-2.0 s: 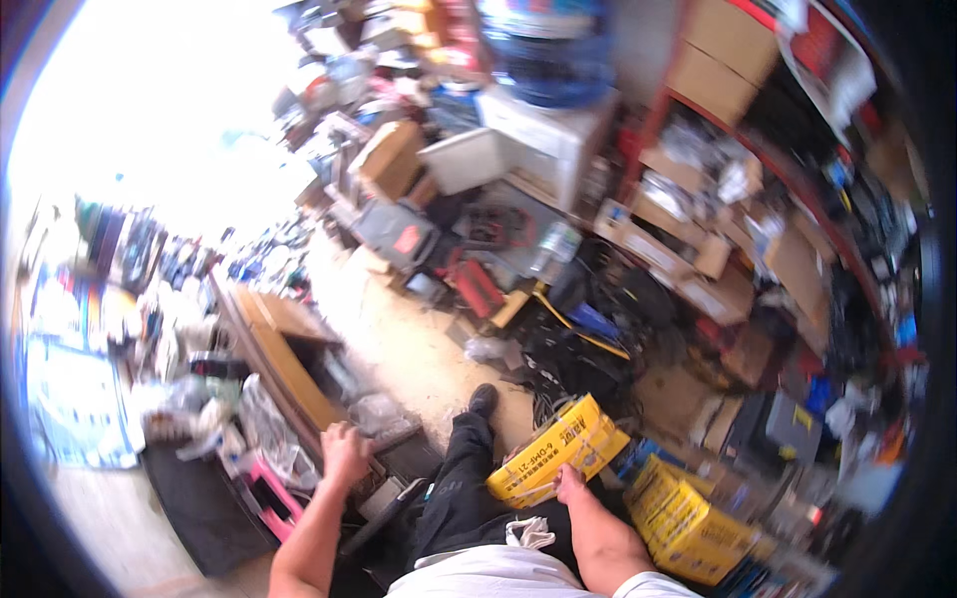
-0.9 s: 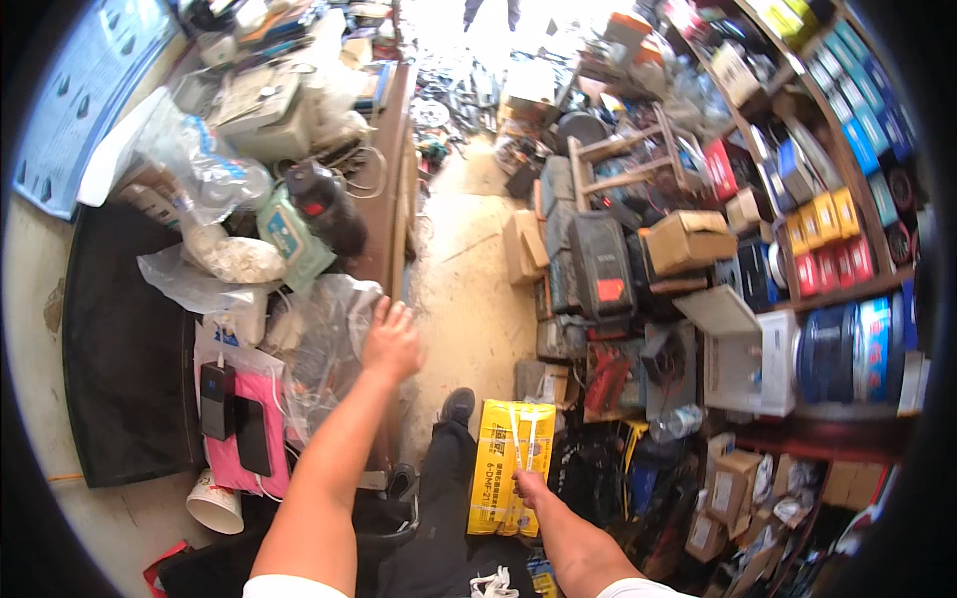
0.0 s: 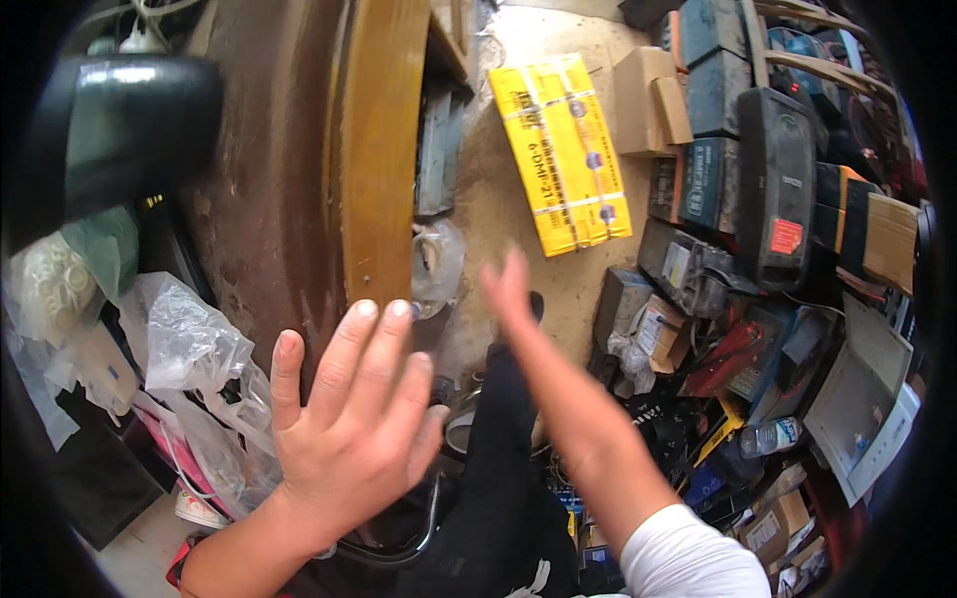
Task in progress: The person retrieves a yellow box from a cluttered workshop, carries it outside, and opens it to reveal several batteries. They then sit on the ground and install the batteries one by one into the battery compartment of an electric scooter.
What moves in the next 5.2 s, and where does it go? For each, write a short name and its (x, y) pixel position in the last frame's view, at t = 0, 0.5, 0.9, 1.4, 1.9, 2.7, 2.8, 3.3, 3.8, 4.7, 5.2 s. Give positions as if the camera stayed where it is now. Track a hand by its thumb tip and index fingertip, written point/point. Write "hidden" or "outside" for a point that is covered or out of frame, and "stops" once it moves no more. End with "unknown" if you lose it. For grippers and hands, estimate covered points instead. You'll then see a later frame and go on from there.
yellow cardboard battery box: (561, 154) (561, 154) (561, 154) (561, 154) (561, 154) (548, 141) (547, 144) (546, 147) (544, 142) (548, 142) (553, 142)
left hand: (426, 410)/(407, 375) (392, 346)/(385, 312) (398, 319)/(385, 291) (430, 337)/(432, 295) outside outside outside outside outside outside outside
right hand: (481, 263)/(507, 242) (551, 397)/(562, 381) outside (604, 578)/(617, 570) (663, 407)/(688, 373) (539, 187)/(564, 177) (548, 193)/(552, 190) (534, 197)/(547, 192) (540, 182)/(534, 194) (532, 180)/(534, 195) (542, 174)/(548, 188)

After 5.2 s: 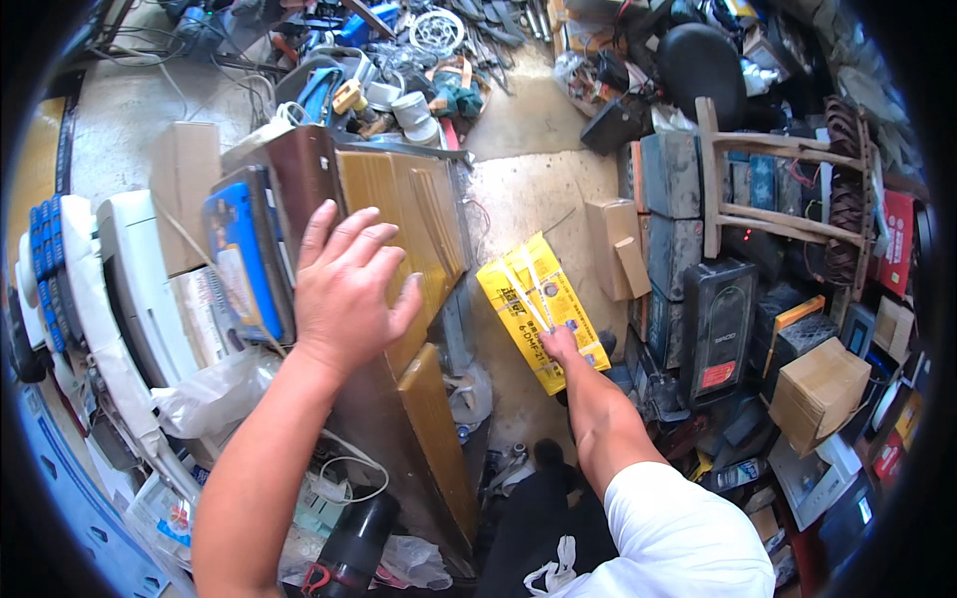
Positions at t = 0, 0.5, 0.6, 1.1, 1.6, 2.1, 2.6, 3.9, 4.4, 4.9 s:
yellow cardboard battery box: (541, 312) (587, 316) (603, 317) (669, 262) outside outside hidden hidden hidden hidden
left hand: (409, 279)/(393, 261) (435, 268)/(421, 251) (434, 273)/(421, 255) (636, 308)/(621, 252) (561, 115)/(515, 116) outside unknown
right hand: (537, 335)/(544, 336) (583, 354)/(598, 348) (600, 360)/(619, 352) (642, 354)/(660, 340) (596, 121)/(611, 118) outside unknown

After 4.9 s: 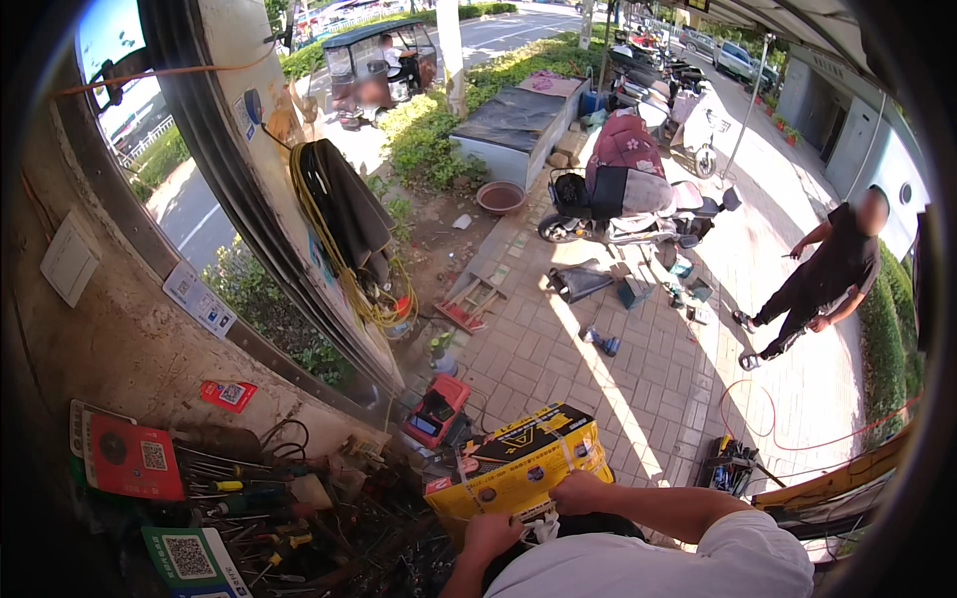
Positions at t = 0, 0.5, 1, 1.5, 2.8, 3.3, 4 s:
yellow cardboard battery box: (517, 471) (534, 402) (606, 375) (634, 359) (682, 323) (666, 327) (663, 322)
left hand: (518, 522)/(508, 526) (528, 441)/(516, 441) (587, 381)/(576, 379) (623, 358)/(613, 357) (679, 324)/(670, 328) (662, 331)/(656, 333) (653, 316)/(648, 313)
right hand: (559, 511)/(561, 503) (551, 445)/(553, 440) (593, 405)/(596, 409) (623, 382)/(625, 387) (693, 334)/(691, 337) (674, 338)/(674, 339) (678, 322)/(683, 321)

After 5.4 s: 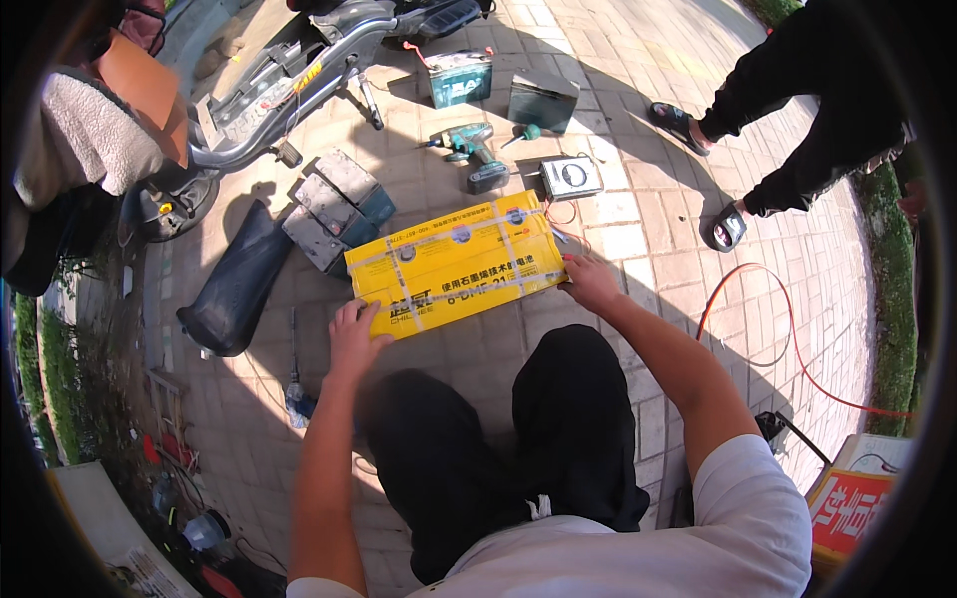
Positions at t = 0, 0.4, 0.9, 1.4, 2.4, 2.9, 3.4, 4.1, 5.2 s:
left hand: (387, 342)/(375, 303) (387, 342)/(375, 303) (391, 343)/(380, 310) (365, 352)/(363, 352) (382, 274)/(345, 269) (408, 264)/(394, 240) (522, 209)/(512, 204) (511, 192)/(501, 199) (402, 275)/(382, 272)
right hand: (559, 288)/(567, 268) (561, 287)/(566, 276) (572, 317)/(579, 312) (526, 236)/(548, 235) (543, 216)/(548, 204) (535, 210)/(535, 201) (527, 203)/(519, 207) (524, 202)/(511, 207) (501, 212)/(511, 195)

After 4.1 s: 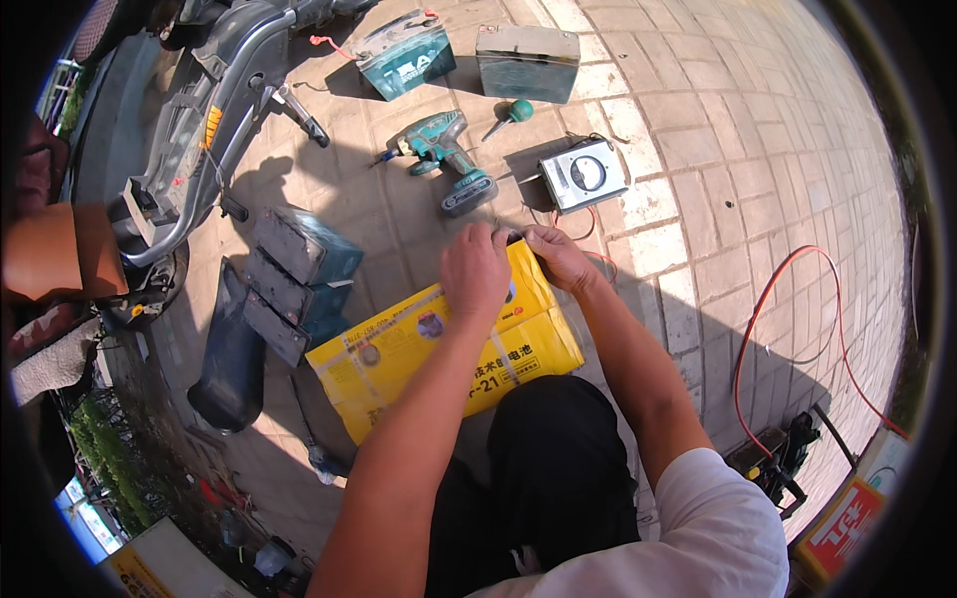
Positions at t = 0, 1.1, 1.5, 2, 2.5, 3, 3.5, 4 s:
yellow cardboard battery box: (444, 344) (434, 330) (450, 320) (436, 332) (417, 327) (433, 322) (446, 340) (446, 340)
left hand: (500, 227)/(488, 236) (385, 343)/(363, 338) (373, 342)/(362, 332) (381, 335)/(373, 331) (307, 458)/(303, 443) (344, 542)/(320, 538) outside outside
right hand: (522, 227)/(506, 235) (483, 289)/(495, 254) (391, 415)/(387, 394) (409, 369)/(413, 360) (421, 346)/(417, 327) (430, 381)/(392, 341) outside outside

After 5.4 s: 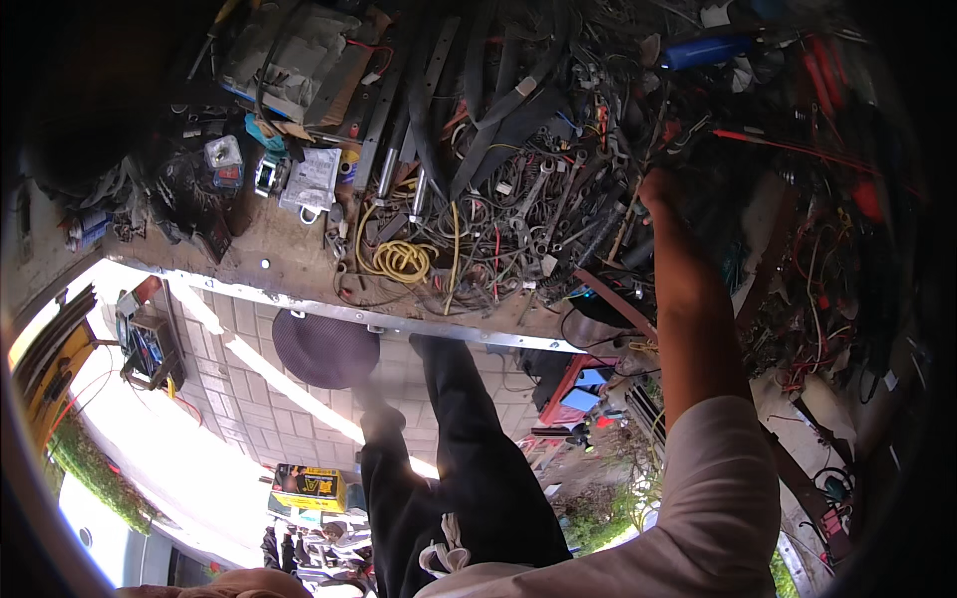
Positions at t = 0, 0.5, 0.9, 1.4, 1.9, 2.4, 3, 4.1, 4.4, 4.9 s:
cutting pliers: hidden hidden (479, 276) outside (231, 555) (292, 519) (316, 497) stops
right hand: (638, 182)/(643, 187) (665, 173)/(667, 174) (488, 292)/(503, 285) outside (224, 555)/(230, 550) (287, 521)/(287, 515) (310, 498)/(308, 493) stops

